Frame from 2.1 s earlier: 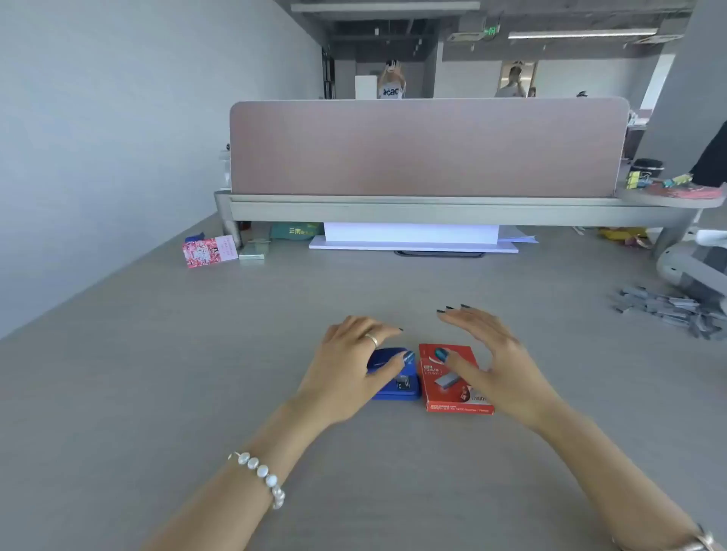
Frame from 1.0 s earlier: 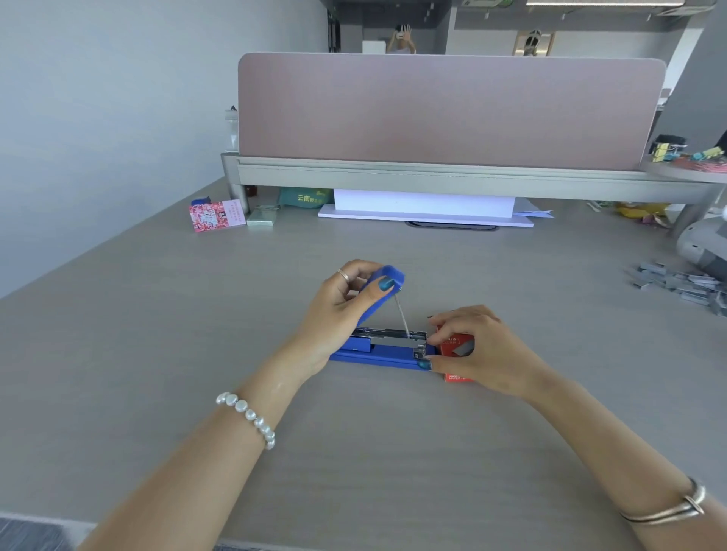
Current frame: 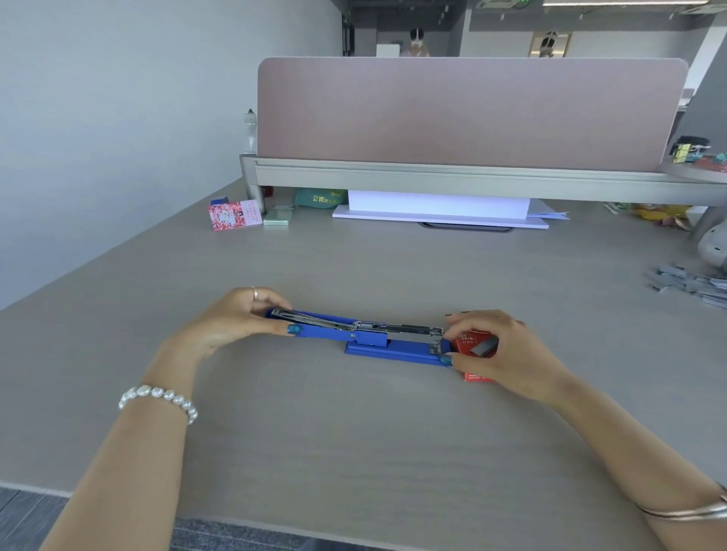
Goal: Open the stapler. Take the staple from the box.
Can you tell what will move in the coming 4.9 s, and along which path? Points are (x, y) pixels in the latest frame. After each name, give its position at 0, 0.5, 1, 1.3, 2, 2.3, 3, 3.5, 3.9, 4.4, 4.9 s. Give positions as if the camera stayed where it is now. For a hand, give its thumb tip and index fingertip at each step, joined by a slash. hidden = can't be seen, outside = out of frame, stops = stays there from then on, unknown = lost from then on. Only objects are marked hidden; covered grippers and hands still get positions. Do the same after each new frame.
red staple box: (477, 353) (480, 346) (493, 308) (491, 320) (498, 321) (496, 321) (503, 323) (509, 318) (505, 339) (500, 341) (498, 339)
silver staple strip: hidden hidden hidden hidden hidden hidden (489, 328) (484, 293) (455, 288) (443, 284) (439, 292)
left hand: (299, 330)/(295, 317) (343, 325)/(337, 283) (472, 314)/(486, 294) (471, 310)/(481, 303) (465, 314)/(476, 326) (477, 334)/(466, 337) (488, 321)/(492, 318) (482, 292)/(484, 289) (452, 277)/(450, 275) (438, 272)/(441, 259) (425, 280)/(445, 269)
right hand: (445, 359)/(444, 343) (456, 386)/(454, 324) (490, 322)/(477, 304) (488, 339)/(483, 321) (490, 341)/(482, 320) (495, 338)/(487, 325) (500, 339)/(493, 327) (510, 332)/(497, 314) (521, 358)/(496, 325) (490, 372)/(486, 331) (475, 368)/(475, 327)

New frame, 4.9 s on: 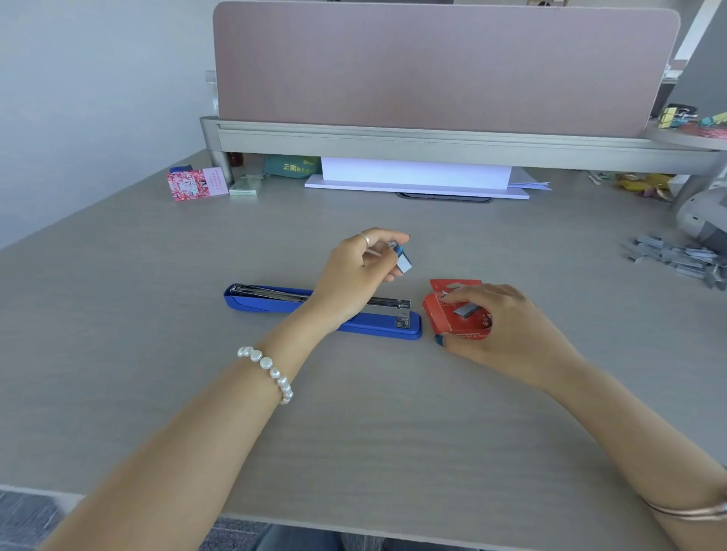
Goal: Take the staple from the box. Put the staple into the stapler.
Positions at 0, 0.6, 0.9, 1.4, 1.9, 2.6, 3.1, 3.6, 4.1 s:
red staple box: (459, 310) (456, 303) (439, 305) stops
silver staple strip: (403, 262) (409, 264) (396, 267) (373, 267) (360, 266) (355, 272) (373, 292) (369, 299) (370, 301)
silver staple strip: hidden hidden hidden (389, 274) (394, 302) stops
left hand: (389, 249)/(411, 237) (398, 255)/(407, 249) (391, 258)/(393, 253) (367, 256)/(370, 255) (355, 250)/(357, 252) (356, 257)/(358, 232) (372, 298)/(373, 288) stops
right hand: (440, 341)/(441, 299) (437, 318)/(438, 286) (410, 275)/(404, 257) (402, 283)/(395, 275) (414, 303)/(398, 294) (411, 315)/(396, 312) (412, 304)/(402, 292) (415, 300)/(410, 293) (411, 305)/(405, 297)

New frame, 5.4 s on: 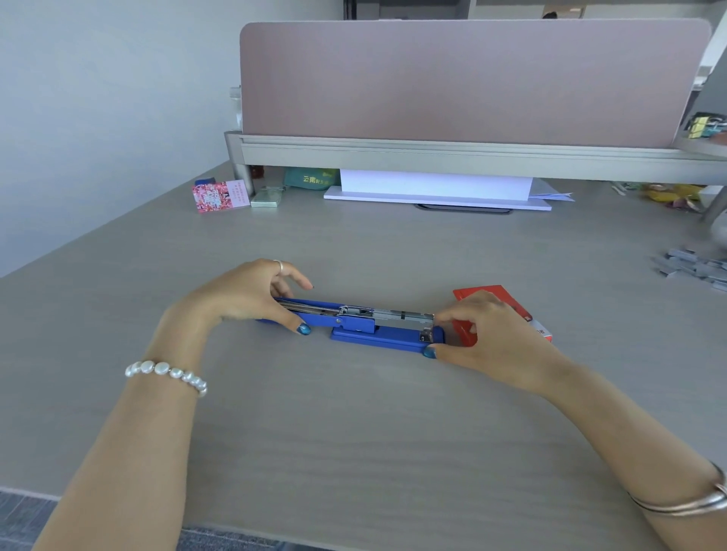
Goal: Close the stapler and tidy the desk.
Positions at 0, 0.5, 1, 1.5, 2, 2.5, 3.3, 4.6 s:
blue stapler: (361, 325) (366, 321) (377, 319) (391, 323) (395, 323) (400, 328) (402, 322) (411, 227)
red staple box: (493, 311) (493, 311) (493, 311) (493, 311) (493, 311) (493, 311) (501, 316) (470, 237)
left hand: (309, 334)/(316, 293) (334, 289)/(320, 179) (374, 297)/(376, 255) (407, 320)/(420, 286) (419, 306)/(427, 291) (417, 316)/(431, 305) (417, 310)/(431, 294) (414, 222)/(424, 212)
right hand: (426, 349)/(431, 338) (429, 346)/(436, 339) (430, 347)/(429, 340) (430, 349)/(434, 340) (431, 349)/(435, 342) (430, 349)/(441, 343) (506, 351)/(484, 301) (471, 254)/(460, 235)

